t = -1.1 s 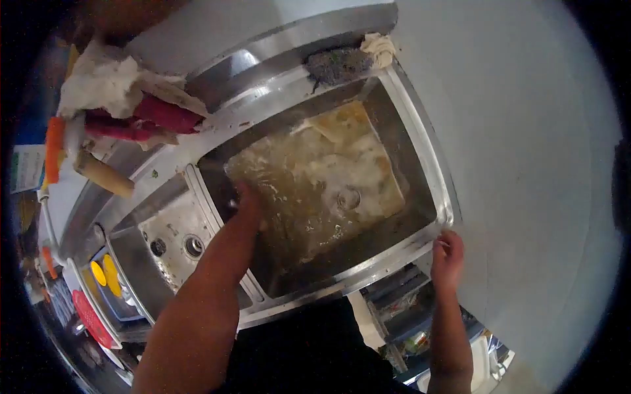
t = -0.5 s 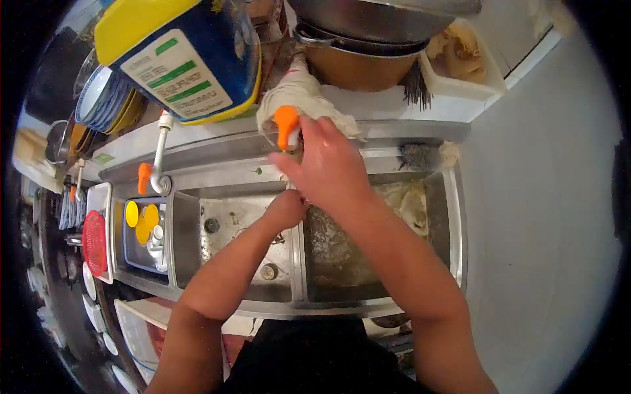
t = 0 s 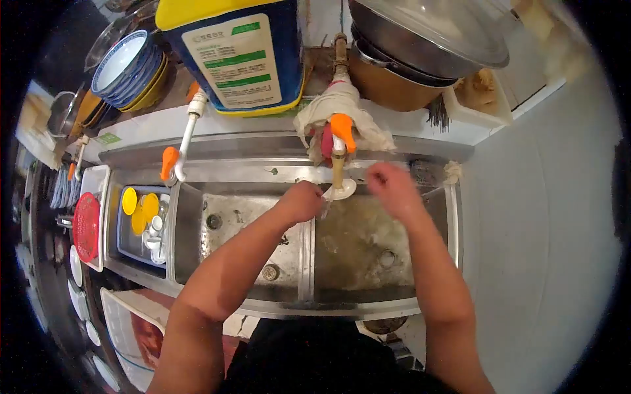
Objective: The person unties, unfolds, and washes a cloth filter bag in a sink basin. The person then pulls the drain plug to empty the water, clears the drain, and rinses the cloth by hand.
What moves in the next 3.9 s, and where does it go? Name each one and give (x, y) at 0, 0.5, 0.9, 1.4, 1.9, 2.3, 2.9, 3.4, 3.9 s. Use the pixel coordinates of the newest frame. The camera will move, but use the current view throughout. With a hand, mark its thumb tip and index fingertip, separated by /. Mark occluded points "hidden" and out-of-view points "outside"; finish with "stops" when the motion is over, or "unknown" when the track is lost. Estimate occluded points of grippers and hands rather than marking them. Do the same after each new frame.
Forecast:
off-white cloth: (345, 108) (345, 108) (368, 103) (353, 192) (328, 189) (318, 190) (343, 184) (353, 189) (347, 230)
white spoon: (338, 191) (322, 200) (324, 195) (327, 201) (321, 211) (325, 203) (335, 187) (343, 175) (325, 164)
left hand: (323, 202)/(318, 203) (306, 214)/(304, 220) (306, 209)/(302, 214) (313, 206)/(306, 208) (314, 213)/(314, 215) (326, 213)/(325, 219) (324, 209)/(320, 209) (340, 173)/(340, 171) (323, 162)/(332, 162)
right hand: (361, 183)/(363, 168) (352, 179)/(353, 174) (415, 101)/(412, 92) (351, 194)/(350, 182) (324, 188)/(325, 181) (334, 182)/(331, 179) (344, 188)/(341, 183) (343, 184)/(337, 182) (334, 212)/(325, 213)

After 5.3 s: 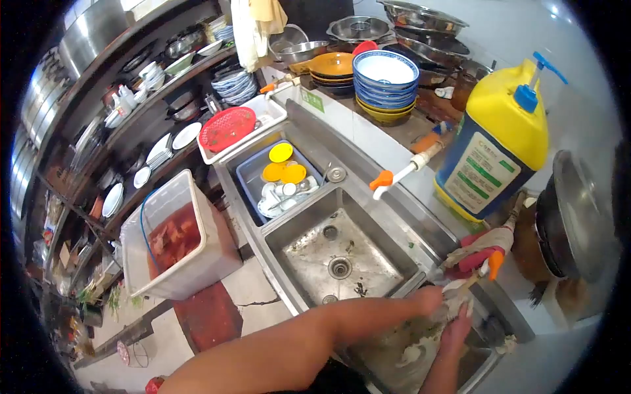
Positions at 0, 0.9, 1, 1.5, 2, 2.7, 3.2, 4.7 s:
off-white cloth: (455, 300) (436, 294) (446, 299) (426, 325) (462, 304) (374, 199) (329, 270) (441, 333)
white spoon: hidden hidden hidden (429, 289) (313, 275) (273, 247) (270, 247) (490, 258)
left hand: (437, 303)/(436, 300) (426, 307)/(420, 303) (438, 296)/(433, 292) (433, 257)/(436, 265) (323, 248)/(323, 253) (285, 233)/(285, 239) (287, 232)/(286, 236) (486, 276)/(490, 256)
right hand: (465, 305)/(464, 299) (441, 295)/(437, 293) (446, 296)/(445, 293) (445, 314)/(443, 315) (463, 301)/(478, 305) (377, 210)/(378, 196) (334, 273)/(337, 270) (458, 314)/(454, 318)

